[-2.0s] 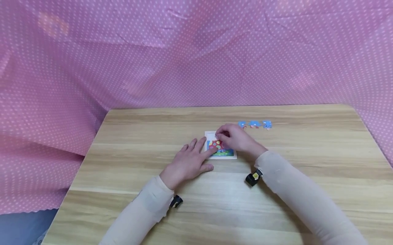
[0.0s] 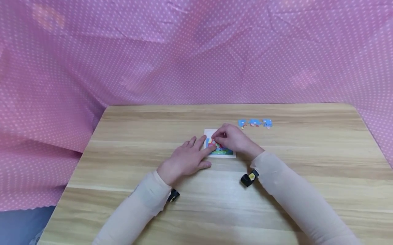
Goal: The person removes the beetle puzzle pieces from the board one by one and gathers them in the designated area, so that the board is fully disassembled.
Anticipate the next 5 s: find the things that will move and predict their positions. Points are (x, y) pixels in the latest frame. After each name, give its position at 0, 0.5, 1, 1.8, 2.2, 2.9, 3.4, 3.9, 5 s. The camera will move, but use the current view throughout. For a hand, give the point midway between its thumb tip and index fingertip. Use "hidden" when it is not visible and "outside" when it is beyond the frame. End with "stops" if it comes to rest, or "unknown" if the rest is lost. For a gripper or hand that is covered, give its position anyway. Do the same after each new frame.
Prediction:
blue and red edge puzzle piece: (210, 141) (210, 142) (210, 141) (209, 141) (210, 141) (210, 140) (218, 135) (228, 137) (241, 135)
right hand: (211, 139) (211, 139) (211, 139) (211, 139) (210, 139) (210, 137) (220, 133) (228, 134) (242, 132)

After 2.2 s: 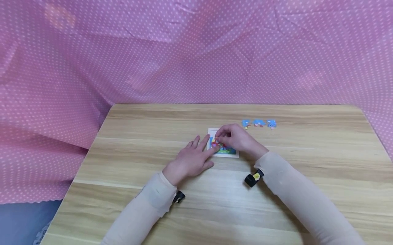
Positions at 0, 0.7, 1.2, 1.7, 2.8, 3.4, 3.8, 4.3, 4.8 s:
blue and red edge puzzle piece: (214, 141) (214, 139) (223, 135) (232, 136) (245, 135) stops
right hand: (214, 139) (214, 136) (224, 132) (232, 134) (246, 132) stops

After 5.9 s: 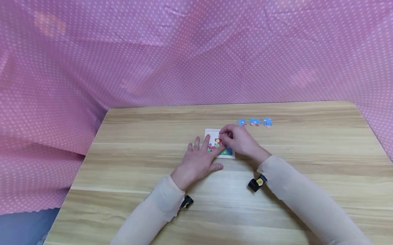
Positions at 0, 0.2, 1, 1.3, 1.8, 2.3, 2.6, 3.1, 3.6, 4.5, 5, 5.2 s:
red and yellow spotted puzzle piece: (218, 142) (218, 142) (218, 143) (218, 143) (218, 142) (218, 142) (218, 142) (218, 141) (223, 137) (243, 137) (252, 136) (255, 135)
right hand: (217, 136) (217, 136) (217, 138) (217, 138) (217, 137) (217, 137) (217, 137) (215, 135) (220, 131) (240, 129) (248, 128) (252, 128)

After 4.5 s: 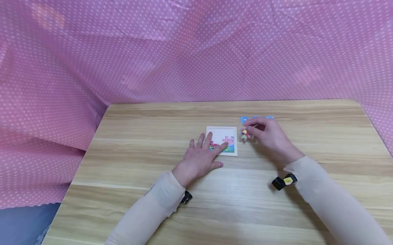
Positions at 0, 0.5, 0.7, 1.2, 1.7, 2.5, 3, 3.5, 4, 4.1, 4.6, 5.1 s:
red and yellow spotted puzzle piece: (246, 135) (255, 134) (258, 134) stops
right hand: (242, 127) (251, 126) (254, 126) (256, 125) (255, 134) (257, 133) (256, 132) (252, 132) (234, 136) (231, 137) (225, 137) (225, 138)

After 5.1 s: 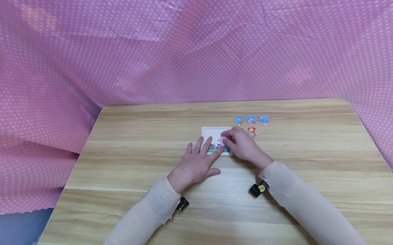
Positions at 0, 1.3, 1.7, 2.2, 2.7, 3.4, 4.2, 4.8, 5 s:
pink beetle face puzzle piece: (222, 140) (222, 140) (223, 140) (223, 139) (227, 140) (239, 139) (257, 133) (264, 132) (264, 132)
right hand: (220, 137) (219, 137) (220, 136) (220, 137) (225, 137) (236, 136) (255, 131) (262, 129) (262, 129)

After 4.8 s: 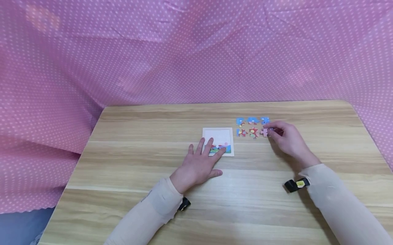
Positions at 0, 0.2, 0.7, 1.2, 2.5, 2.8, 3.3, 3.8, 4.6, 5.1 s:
right hand: (264, 130) (263, 130) (264, 130) (265, 132) (265, 131) (265, 131) (266, 131) (247, 135) (212, 140) (211, 141)

